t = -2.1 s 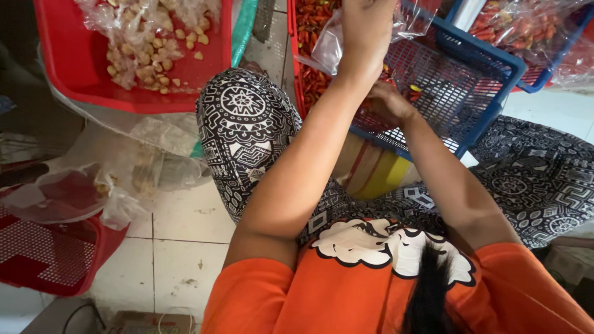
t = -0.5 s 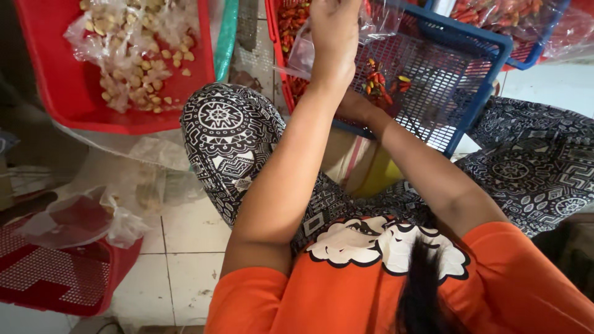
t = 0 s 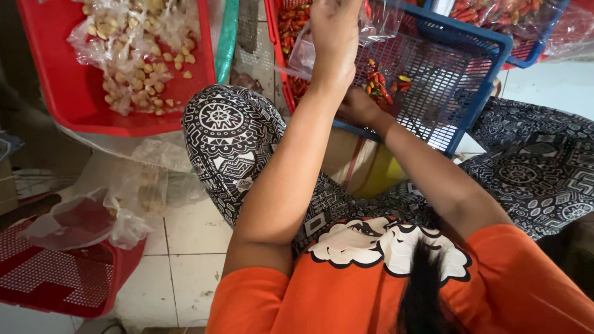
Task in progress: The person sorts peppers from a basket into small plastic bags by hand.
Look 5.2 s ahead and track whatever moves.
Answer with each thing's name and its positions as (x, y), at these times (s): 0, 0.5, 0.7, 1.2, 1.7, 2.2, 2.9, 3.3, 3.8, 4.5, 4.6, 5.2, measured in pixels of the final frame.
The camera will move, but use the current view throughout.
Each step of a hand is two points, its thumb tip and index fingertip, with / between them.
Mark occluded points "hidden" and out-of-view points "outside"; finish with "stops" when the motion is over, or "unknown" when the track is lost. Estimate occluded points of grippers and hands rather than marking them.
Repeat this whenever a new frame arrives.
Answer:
small clear plastic bag: (373, 20) (374, 21) (374, 23) (379, 27) (377, 29) (385, 36) (386, 36) (379, 30) (376, 30) (380, 33) (380, 34) (385, 34)
handful of chili peppers: hidden (407, 73) (415, 73) (402, 83) (393, 83) (429, 48) (382, 35) hidden hidden hidden hidden hidden
left hand: outside/(360, 3) outside outside outside outside (381, 7)/(382, 6) (374, 12)/(377, 7) (365, 3)/outside (365, 2)/outside (368, 2)/outside (370, 2)/outside (374, 5)/(376, 1)
right hand: (333, 106)/(331, 97) (400, 57)/(400, 66) (413, 58)/(409, 61) (403, 90)/(400, 76) (390, 90)/(394, 73) (438, 43)/(436, 43) (427, 28)/(420, 12) (417, 96)/(416, 83) (393, 74)/(386, 72) (335, 96)/(337, 87) (324, 101)/(326, 92) (310, 107)/(311, 96)

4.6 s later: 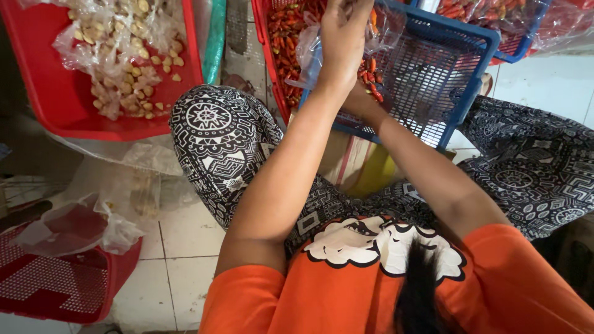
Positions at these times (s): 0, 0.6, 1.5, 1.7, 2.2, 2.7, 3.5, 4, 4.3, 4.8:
small clear plastic bag: (381, 30) (386, 31) (383, 30) (382, 28) (386, 30) (385, 26) (391, 26) (389, 29) (392, 29) (400, 45)
handful of chili peppers: hidden hidden hidden hidden hidden (382, 68) (376, 79) (377, 94) (404, 62) (405, 45)
left hand: outside (375, 0)/outside (372, 3)/outside (373, 0)/(372, 2) outside outside outside/(381, 9) (381, 0)/(379, 2) outside/(387, 2) (399, 19)/(398, 15)
right hand: (325, 99)/(326, 89) (310, 105)/(311, 94) (370, 82)/(377, 79) (374, 67)/(369, 59) (364, 77)/(367, 69) (388, 57)/(377, 55) (375, 57)/(358, 53) (336, 87)/(337, 80) (408, 47)/(402, 49) (424, 28)/(403, 21)

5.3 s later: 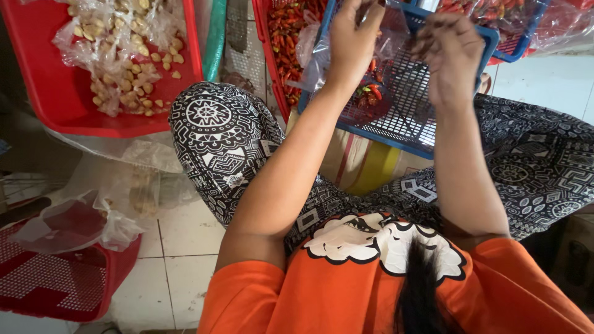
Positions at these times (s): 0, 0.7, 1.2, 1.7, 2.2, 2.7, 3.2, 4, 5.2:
small clear plastic bag: (385, 39) (387, 37) (387, 40) (386, 38) (387, 38) (384, 38) (382, 44) (380, 43) outside
blue perforated basket: (401, 74) (401, 74) (401, 74) (401, 74) (401, 74) (401, 74) (401, 74) (394, 75) (535, 15)
handful of chili peppers: hidden hidden hidden (397, 75) (378, 92) (381, 75) (386, 37) hidden hidden
left hand: (379, 11)/outside (380, 6)/outside (381, 7)/(383, 3) (381, 8)/(381, 6) (381, 9)/(382, 4) (377, 11)/(378, 8) (376, 11)/(378, 9) (369, 20)/(370, 18) outside
right hand: (436, 24)/(429, 19) (365, 96)/(370, 84) (362, 96)/(365, 89) (402, 70)/(400, 64) (377, 91)/(375, 87) (380, 75)/(379, 77) (406, 38)/(398, 21) (460, 41)/(496, 10) (546, 32)/(549, 27)

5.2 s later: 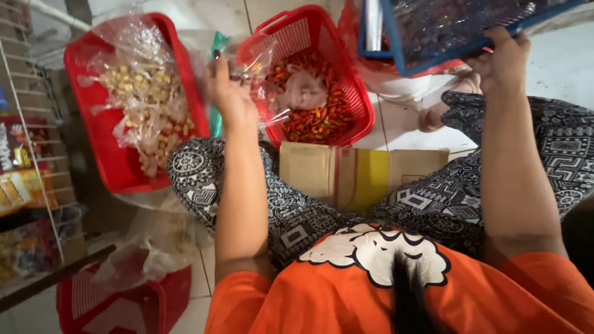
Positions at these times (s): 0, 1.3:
small clear plastic bag: (252, 67) (332, 107)
blue perforated basket: (473, 20) (448, 6)
left hand: (219, 59)/(218, 60) (321, 87)/(317, 92)
right hand: (490, 31)/(496, 25) (347, 96)/(344, 84)

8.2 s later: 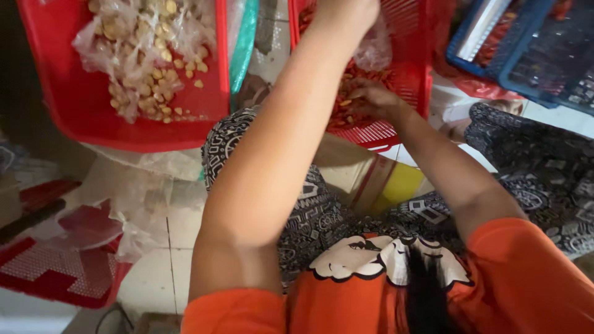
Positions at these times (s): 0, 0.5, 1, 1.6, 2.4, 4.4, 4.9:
small clear plastic bag: hidden (377, 18) (379, 54) (382, 57) (389, 66) hidden hidden
handful of chili peppers: (349, 100) (432, 50) (425, 57) (413, 60) (393, 65) hidden hidden
right hand: (350, 97)/(345, 89) (461, 26)/(431, 28) (447, 37)/(421, 35) (428, 45)/(418, 43) (440, 44)/(425, 36) (339, 105)/(341, 98) (348, 73)/(343, 80)

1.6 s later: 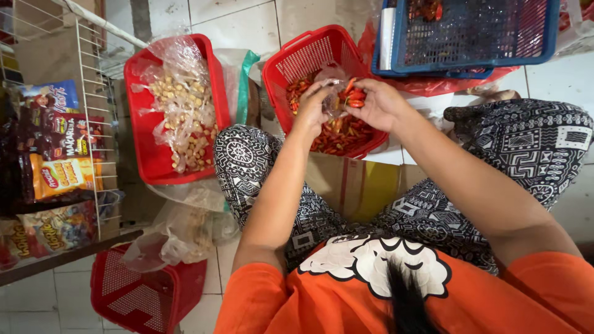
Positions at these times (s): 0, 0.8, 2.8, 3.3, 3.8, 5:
small clear plastic bag: (335, 100) (337, 105) hidden hidden (318, 71) (337, 38)
handful of chili peppers: (354, 96) (339, 103) hidden hidden hidden hidden
right hand: (359, 83)/(353, 83) (358, 80)/(348, 78) (336, 145)/(338, 140) (332, 119)/(330, 126) (318, 107)/(317, 119) (382, 101)/(373, 92)

